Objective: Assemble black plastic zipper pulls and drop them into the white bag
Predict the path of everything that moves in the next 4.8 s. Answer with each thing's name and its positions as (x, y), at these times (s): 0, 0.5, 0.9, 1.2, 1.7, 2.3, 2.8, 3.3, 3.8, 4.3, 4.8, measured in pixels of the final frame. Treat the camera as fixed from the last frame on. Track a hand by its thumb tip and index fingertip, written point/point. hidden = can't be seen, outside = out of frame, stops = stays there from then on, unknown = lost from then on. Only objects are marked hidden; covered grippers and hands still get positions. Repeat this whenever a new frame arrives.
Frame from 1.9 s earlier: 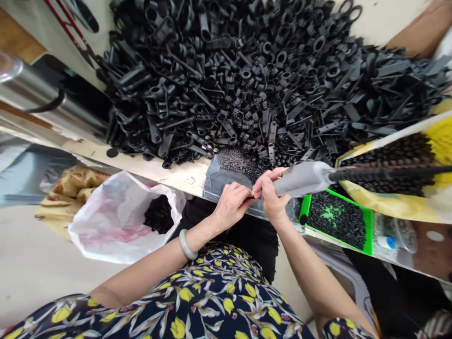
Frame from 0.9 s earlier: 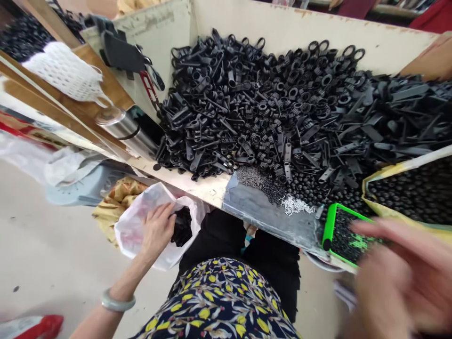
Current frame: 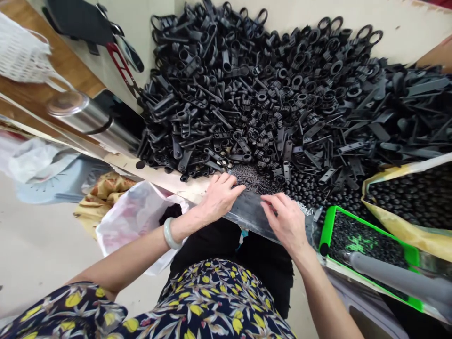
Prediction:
tiny pin and spring: hidden hidden (269, 207) (270, 208) (259, 214) (256, 223) (259, 219) (258, 217) (259, 219) (258, 211) (266, 211)
left hand: (236, 191)/(244, 188) (251, 196)/(248, 198) (247, 203)/(249, 206) (254, 207)/(256, 209) (261, 214)/(260, 218) (261, 222)/(258, 226) (261, 218)/(258, 222) (262, 218)/(258, 224) (261, 221)/(256, 226) (259, 213)/(258, 217) (271, 213)/(266, 218)
right hand: (264, 202)/(261, 198) (278, 208)/(275, 206) (272, 208)/(271, 209) (274, 212)/(270, 212) (266, 218)/(261, 216) (262, 225)/(256, 222) (262, 224)/(261, 214) (262, 224)/(259, 217) (259, 224)/(258, 220) (263, 213)/(260, 211) (268, 217)/(266, 212)

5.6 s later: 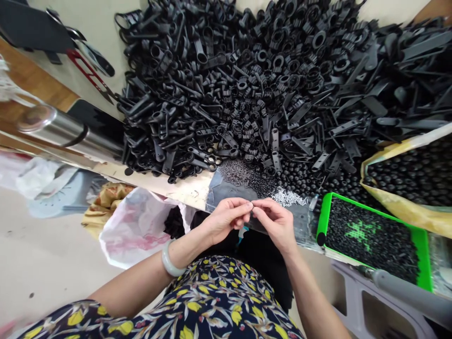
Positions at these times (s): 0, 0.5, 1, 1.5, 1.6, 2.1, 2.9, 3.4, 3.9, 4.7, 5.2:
black plastic zipper pull: hidden hidden hidden hidden hidden hidden hidden hidden hidden (220, 145) (232, 196)
left hand: (255, 205)/(252, 213) (256, 211)/(250, 219) (252, 206)/(249, 213) (252, 207)/(249, 216) (252, 209)/(249, 217) (252, 210)/(250, 216) (250, 208)/(249, 212) (253, 210)/(252, 218) (212, 173)/(216, 172) (221, 152)/(223, 145) (245, 203)/(242, 195)

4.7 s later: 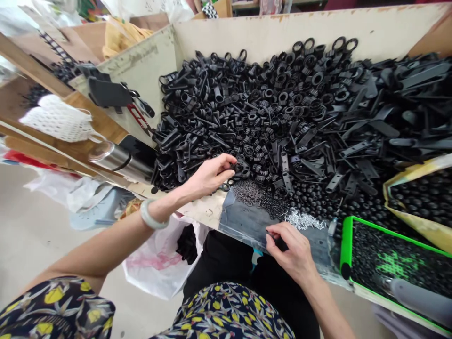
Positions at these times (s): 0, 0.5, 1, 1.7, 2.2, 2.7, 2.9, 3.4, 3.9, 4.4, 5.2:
black plastic zipper pull: (234, 169) (245, 217) (247, 223) (251, 224) (253, 226) stops
tiny pin and spring: (267, 231) (269, 228) (263, 230) (264, 230) (258, 228) (256, 229) hidden hidden hidden hidden hidden
left hand: (235, 175)/(236, 169) (257, 224)/(254, 216) (257, 226)/(255, 222) (261, 232)/(260, 224) (262, 236)/(264, 221) (259, 239)/(259, 217) (259, 241)/(259, 217) (259, 242)/(259, 217) (257, 241)/(258, 216) (256, 241)/(258, 217) (254, 241)/(254, 218)
right hand: (271, 236)/(268, 233) (272, 234)/(268, 230) (267, 234)/(263, 231) (268, 234)/(264, 230) (261, 233)/(256, 227) (261, 236)/(253, 228) (261, 237)/(253, 229) (261, 236)/(253, 230) (261, 235)/(255, 229) (258, 233)/(255, 230) (256, 231)/(255, 231)

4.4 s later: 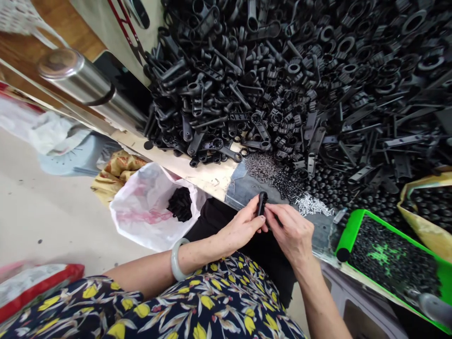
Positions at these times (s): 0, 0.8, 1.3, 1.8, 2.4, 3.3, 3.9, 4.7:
left hand: (267, 219)/(269, 195) (265, 219)/(264, 195) (265, 221)/(269, 200) (264, 222)/(271, 205) (262, 220)/(270, 205) (258, 225)/(268, 205) (258, 220)/(266, 208) (258, 219)/(268, 202)
right hand: (269, 211)/(266, 208) (267, 210)/(265, 209) (270, 218)/(261, 209) (267, 215)/(262, 210) (265, 211)/(265, 213) (264, 217)/(262, 222) (264, 210)/(265, 214) (266, 209)/(266, 217)

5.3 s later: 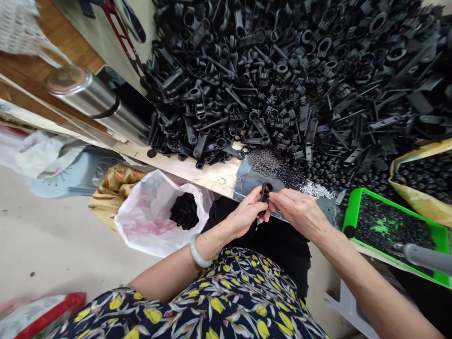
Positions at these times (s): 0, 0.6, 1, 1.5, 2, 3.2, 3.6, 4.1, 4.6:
black plastic zipper pull: (265, 195) (272, 203) (274, 205) (272, 204) (261, 198) (274, 199) stops
thin metal pick tool: (340, 197) (349, 198) (339, 196) (371, 201) (284, 202) (278, 209) stops
left hand: (273, 207)/(274, 194) (283, 205)/(279, 197) (283, 208)/(281, 198) (283, 206)/(278, 199) (273, 202)/(267, 191) (284, 205)/(282, 201) stops
right hand: (277, 201)/(273, 205) (358, 193)/(355, 197) (343, 190)/(349, 196) (372, 202)/(371, 200) (294, 214)/(292, 208) (286, 210)/(275, 208) (285, 209)/(274, 205) stops

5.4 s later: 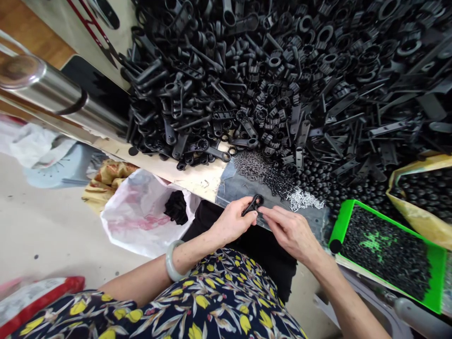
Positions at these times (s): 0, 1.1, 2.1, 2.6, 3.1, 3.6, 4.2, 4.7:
black plastic zipper pull: (252, 205) (253, 204) (252, 204) (251, 210) (251, 213) (248, 200) (250, 217) (248, 210)
thin metal pick tool: (260, 213) (260, 210) (258, 212) hidden hidden hidden (327, 219) hidden
left hand: (258, 214)/(259, 213) (258, 212)/(261, 209) (261, 213)/(258, 214) (256, 212)/(262, 209) (260, 214)/(257, 211) (256, 197)/(252, 192) (259, 215)/(263, 197) (260, 213)/(260, 188)
right hand: (266, 217)/(257, 210) (272, 215)/(261, 210) (272, 218)/(265, 214) (263, 225)/(259, 208) (267, 222)/(263, 218) (269, 230)/(261, 223) (324, 230)/(326, 210) (327, 213)/(332, 201)

